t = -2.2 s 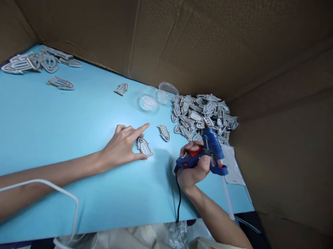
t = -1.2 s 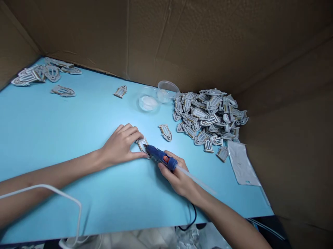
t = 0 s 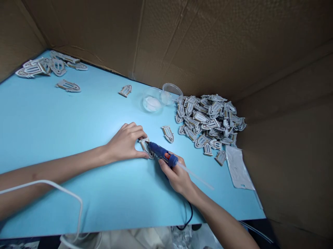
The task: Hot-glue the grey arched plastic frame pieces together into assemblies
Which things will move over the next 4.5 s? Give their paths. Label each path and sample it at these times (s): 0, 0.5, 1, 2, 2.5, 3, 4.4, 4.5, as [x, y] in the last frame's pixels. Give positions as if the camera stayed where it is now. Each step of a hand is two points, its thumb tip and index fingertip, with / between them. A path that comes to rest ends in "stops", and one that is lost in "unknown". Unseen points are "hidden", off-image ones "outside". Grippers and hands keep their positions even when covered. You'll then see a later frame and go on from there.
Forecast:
blue hot glue gun: [163, 154] [164, 155] [234, 149] [238, 176] stops
grey arched frame piece: [146, 147] [146, 147] [146, 147] [148, 148] [150, 151] [150, 151] [150, 155] [144, 157]
grey arched frame piece: [168, 134] [168, 134] [168, 134] [169, 138] [165, 153] [164, 154] [157, 157] hidden
left hand: [149, 157]/[145, 141] [150, 157]/[145, 141] [149, 155]/[145, 142] [147, 154]/[148, 141] [151, 158]/[153, 142] [151, 158]/[153, 142] [147, 136]/[151, 129] [147, 137]/[151, 129]
right hand: [159, 158]/[165, 167] [159, 157]/[164, 165] [229, 151]/[222, 155] [164, 140]/[168, 134] [156, 158]/[160, 144] [151, 162]/[158, 143] [138, 169]/[152, 137] [136, 168]/[144, 145]

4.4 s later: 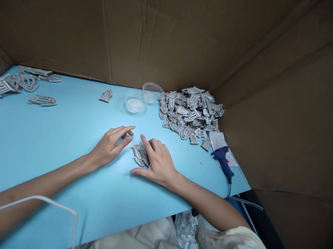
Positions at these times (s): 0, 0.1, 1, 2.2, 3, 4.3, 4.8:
grey arched frame piece: hidden hidden hidden hidden [109, 135] [133, 153] [133, 153]
grey arched frame piece: hidden hidden hidden hidden [107, 128] [117, 155] [117, 155]
left hand: [131, 138]/[135, 130] [131, 138]/[135, 130] [125, 136]/[124, 140] [77, 116]/[107, 117] [68, 194]/[135, 207] [117, 147]/[106, 159] [115, 149]/[108, 161]
right hand: [128, 170]/[138, 137] [126, 170]/[132, 147] [130, 127]/[127, 123] [47, 87]/[47, 83] [100, 135]/[103, 121] [142, 106]/[136, 106] [138, 98]/[136, 99]

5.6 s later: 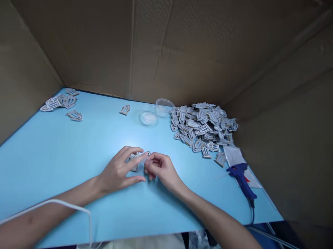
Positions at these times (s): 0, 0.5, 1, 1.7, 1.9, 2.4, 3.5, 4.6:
grey arched frame piece: [148, 156] [148, 156] [148, 156] [148, 156] [148, 156] [148, 156] [148, 156] [150, 164]
left hand: [145, 176]/[149, 154] [165, 176]/[176, 173] [171, 180]/[179, 181] [188, 190]/[196, 189] [177, 189]/[191, 191] [178, 199]/[198, 209] outside [147, 172]/[151, 145]
right hand: [145, 166]/[147, 166] [159, 170]/[157, 167] [164, 169]/[162, 166] [159, 158]/[163, 160] [166, 167]/[163, 170] unknown

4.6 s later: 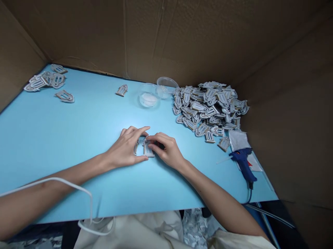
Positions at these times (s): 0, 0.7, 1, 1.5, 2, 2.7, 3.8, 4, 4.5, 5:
blue hot glue gun: [243, 161] [243, 161] [243, 161] [243, 161] [243, 161] [243, 161] [243, 161] [244, 161] [245, 160] [327, 178]
small translucent plastic pane: hidden hidden hidden [154, 98] [156, 97] [139, 145] [138, 146] hidden hidden hidden
left hand: [146, 157]/[151, 129] [132, 153]/[141, 133] [139, 151]/[143, 134] [140, 152]/[144, 133] [140, 152]/[145, 130] [137, 156]/[145, 124] [137, 156]/[145, 125] stops
right hand: [149, 144]/[144, 143] [162, 108]/[159, 110] [151, 99]/[148, 99] [156, 93]/[151, 94] [155, 92]/[151, 90] [140, 141]/[134, 135] [145, 143]/[137, 133] [222, 150]/[219, 149] [243, 169]/[248, 157] [304, 176]/[289, 171]

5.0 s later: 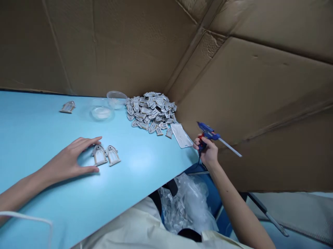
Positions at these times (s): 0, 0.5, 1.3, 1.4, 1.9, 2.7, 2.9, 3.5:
blue hot glue gun: [208, 134] [125, 130] [117, 143] [116, 145] [115, 145] [115, 146] [115, 146] [132, 126]
grey arched frame piece: [113, 156] [109, 153] [109, 152] stops
left hand: [100, 163]/[102, 137] [111, 163]/[108, 144] [110, 160]/[107, 143] [112, 163]/[105, 141] [110, 161]/[104, 145] [111, 165]/[104, 146] [111, 165]/[104, 145] [110, 160]/[105, 139]
right hand: [201, 137]/[198, 137] [126, 139]/[126, 141] [121, 151]/[131, 154] [121, 152]/[131, 154] [120, 153]/[130, 155] [120, 153]/[130, 155] [120, 153]/[131, 155] [143, 127]/[139, 132]

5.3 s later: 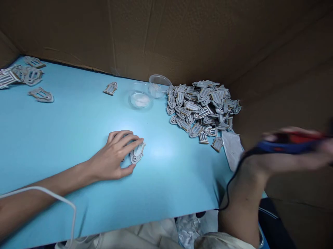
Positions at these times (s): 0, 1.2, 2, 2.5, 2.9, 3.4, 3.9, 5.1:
blue hot glue gun: hidden [156, 153] [157, 153] [156, 153] [156, 153] [183, 132] [153, 153] [147, 154]
grey arched frame piece: [137, 154] [137, 150] [137, 150] [137, 150] [137, 150] [141, 150] [136, 149] [142, 127]
grey arched frame piece: hidden hidden hidden hidden hidden hidden [121, 146] [128, 148]
left hand: [132, 161]/[145, 142] [140, 165]/[134, 142] [140, 164]/[135, 142] [140, 164]/[135, 142] [140, 164]/[134, 142] [143, 163]/[137, 142] [120, 157]/[127, 137] [133, 164]/[130, 139]

